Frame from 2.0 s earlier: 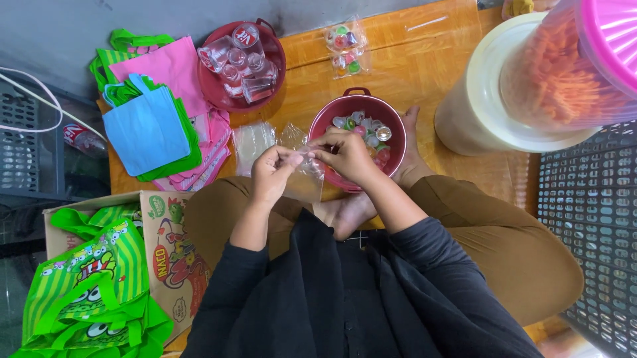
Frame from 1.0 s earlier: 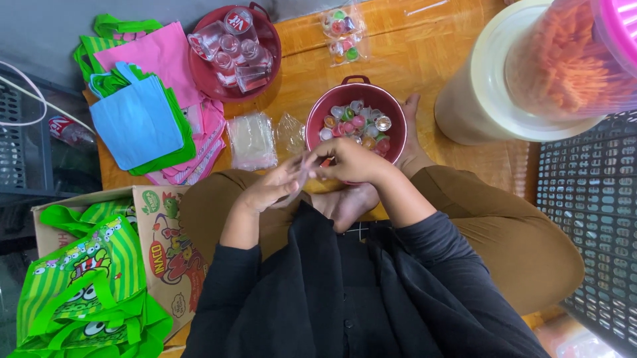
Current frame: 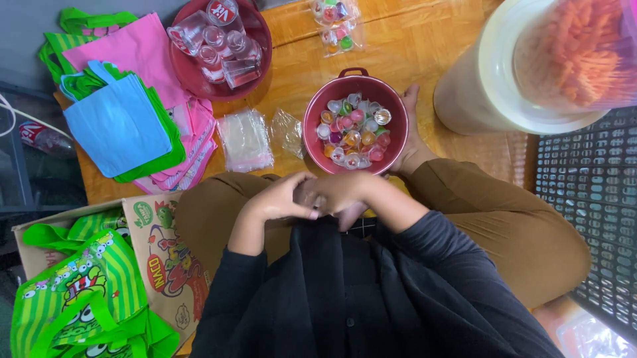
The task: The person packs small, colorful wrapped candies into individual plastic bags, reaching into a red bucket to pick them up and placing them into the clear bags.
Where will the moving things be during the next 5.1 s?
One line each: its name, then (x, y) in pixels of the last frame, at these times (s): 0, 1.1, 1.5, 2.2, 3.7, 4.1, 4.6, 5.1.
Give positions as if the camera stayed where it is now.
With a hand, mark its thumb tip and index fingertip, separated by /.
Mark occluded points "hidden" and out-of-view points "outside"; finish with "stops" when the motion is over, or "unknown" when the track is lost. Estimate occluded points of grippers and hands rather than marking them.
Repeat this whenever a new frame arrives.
small clear plastic bag: (309, 197) (301, 151) (303, 150) (301, 152) (302, 157) (303, 161) (296, 158) (300, 165)
purple jelly candy cup: (335, 137) (335, 137) hidden hidden hidden (336, 127) (302, 165) (308, 177)
orange jelly candy cup: (329, 150) (329, 150) (329, 150) hidden (300, 155) (302, 161) hidden hidden
clear jelly candy cup: (334, 106) (334, 107) (301, 148) (297, 152) hidden hidden hidden hidden
left hand: (319, 218)/(317, 179) (320, 154)/(306, 135) (321, 159)/(302, 133) (317, 162)/(301, 136) (316, 164)/(305, 141) (321, 170)/(307, 144) (312, 172)/(296, 145) (301, 161)/(293, 148)
right hand: (395, 84)/(336, 98) (336, 114)/(331, 101) (333, 142)/(334, 131) (329, 156)/(332, 148) (333, 155)/(332, 145) (329, 140)/(326, 126) (302, 175)/(302, 169) (316, 157)/(322, 150)

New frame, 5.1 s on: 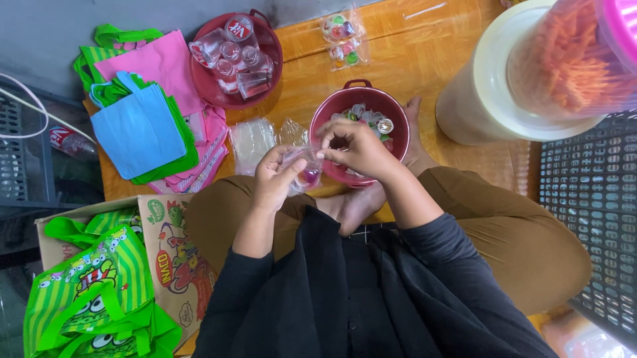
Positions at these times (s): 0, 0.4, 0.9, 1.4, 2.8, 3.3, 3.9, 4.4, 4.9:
small clear plastic bag: (304, 167) (311, 156) (313, 165) (315, 160) (364, 16) stops
small clear plastic bag: (293, 133) (293, 133) (293, 133) (293, 133) (289, 129) (302, 169) (305, 169) (305, 170) (307, 193)
purple jelly candy cup: (310, 176) (319, 159) (318, 170) (321, 162) hidden hidden hidden hidden hidden
left hand: (304, 161)/(297, 150) (291, 150)/(290, 144) (305, 161)/(305, 158) (294, 157)/(294, 157) (287, 140)/(282, 137) (290, 164)/(292, 162) (299, 162)/(296, 163) (298, 160)/(298, 157) (306, 169)/(297, 164)
right hand: (317, 157)/(323, 150) (320, 146)/(328, 118) (312, 160)/(312, 159) (327, 150)/(329, 147) (324, 137)/(319, 120) (302, 166)/(303, 160) (308, 164)/(311, 160) (309, 163)/(304, 153) (313, 167)/(312, 162)

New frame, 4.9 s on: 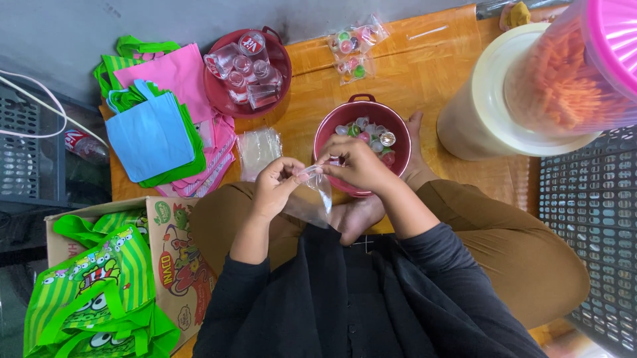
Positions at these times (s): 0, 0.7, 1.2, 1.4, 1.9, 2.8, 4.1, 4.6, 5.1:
small clear plastic bag: (310, 197) (310, 190) (295, 199) (296, 208) (296, 186) (308, 165) (310, 169) (312, 177) (311, 183)
left hand: (309, 174)/(301, 169) (307, 178)/(316, 167) (302, 210)/(304, 186) (306, 222)/(310, 198) (309, 206)/(307, 181) (324, 169)/(312, 155) (324, 186)/(317, 158) (319, 186)/(317, 160) (313, 190)/(315, 158)
right hand: (316, 171)/(315, 166) (317, 188)/(314, 185) (300, 205)/(296, 200) (297, 224)/(299, 221) (309, 196)/(305, 190) (330, 138)/(324, 129) (321, 151)/(321, 139) (357, 153)/(359, 146) (313, 180)/(311, 163)

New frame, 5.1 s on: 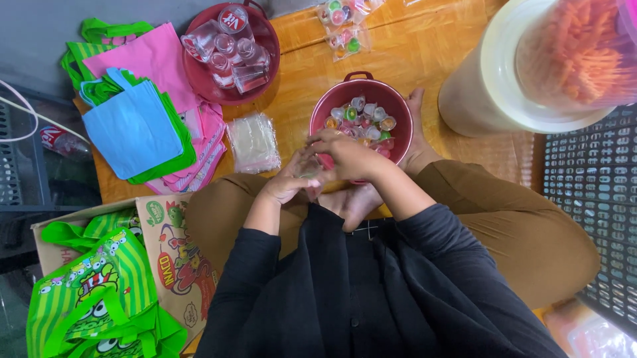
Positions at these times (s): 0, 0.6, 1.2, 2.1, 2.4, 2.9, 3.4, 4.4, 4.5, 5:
small clear plastic bag: (311, 177) (306, 167) (313, 157) (309, 156) (311, 156) (311, 157) (310, 158) (332, 95) (328, 21) (328, 21)
green jelly candy cup: (310, 176) (301, 165) (309, 154) (309, 157) (310, 159) (309, 160) (311, 158) (331, 94) (335, 20) (335, 20)
left hand: (313, 184)/(313, 151) (318, 175)/(309, 151) (297, 150)/(298, 145) (302, 152)/(302, 149) (300, 152)/(302, 149) (302, 154)/(303, 151) (303, 152)/(304, 150) (263, 147)/(251, 139) (259, 154)/(241, 144) (254, 155)/(256, 155)
right hand: (314, 177)/(310, 158) (326, 157)/(324, 142) (325, 153)/(321, 138) (311, 152)/(312, 152) (313, 154)/(313, 152) (312, 155)/(313, 149) (314, 152)/(316, 150) (356, 108)/(360, 103) (374, 85)/(387, 61) (340, 133)/(334, 119)

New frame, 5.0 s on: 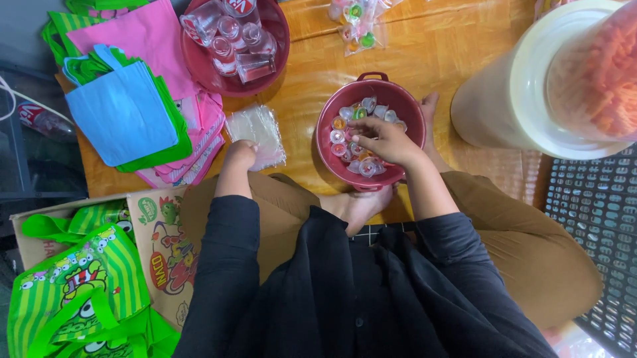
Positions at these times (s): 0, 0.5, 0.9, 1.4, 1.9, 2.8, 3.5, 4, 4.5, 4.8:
small clear plastic bag: hidden hidden hidden (245, 127) (294, 176) (203, 165) (347, 160) (339, 164) (320, 170) (274, 141)
stack of clear plastic bags: (256, 137) (257, 137) (259, 137) (262, 139) (260, 134) (251, 135) (260, 130) (267, 131) stops
left hand: (256, 149)/(257, 149) (251, 151)/(252, 146) (246, 143)/(248, 139) (225, 130)/(222, 126) (267, 163)/(265, 159) (177, 171)/(179, 166) (271, 136)/(234, 139) (246, 136)/(246, 136) (244, 135)/(241, 129) (250, 129)/(252, 136)
right hand: (354, 140)/(348, 124) (351, 147)/(346, 132) (357, 169)/(361, 152) (343, 159)/(343, 143) (314, 179)/(314, 168) (263, 148)/(269, 122) (358, 184)/(354, 174) (353, 184)/(348, 174) (327, 175)/(330, 152) (283, 145)/(297, 130)

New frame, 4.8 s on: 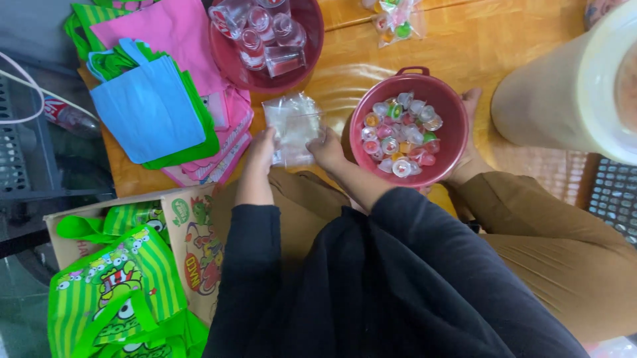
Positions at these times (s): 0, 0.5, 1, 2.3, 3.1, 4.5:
small clear plastic bag: (299, 139) hidden hidden (292, 150) (367, 188) (365, 190)
stack of clear plastic bags: (294, 128) (286, 117) (279, 121) (290, 125) (307, 142) (307, 142)
left hand: (275, 128)/(276, 134) (277, 103)/(301, 114) (277, 105)/(300, 114) (277, 122)/(271, 114) (357, 188)/(350, 183) (381, 202)/(369, 163)
right hand: (308, 144)/(321, 127) (280, 152)/(287, 124) (286, 157)/(279, 148) (313, 159)/(309, 152) (394, 175)/(398, 159) (416, 160)/(409, 147)

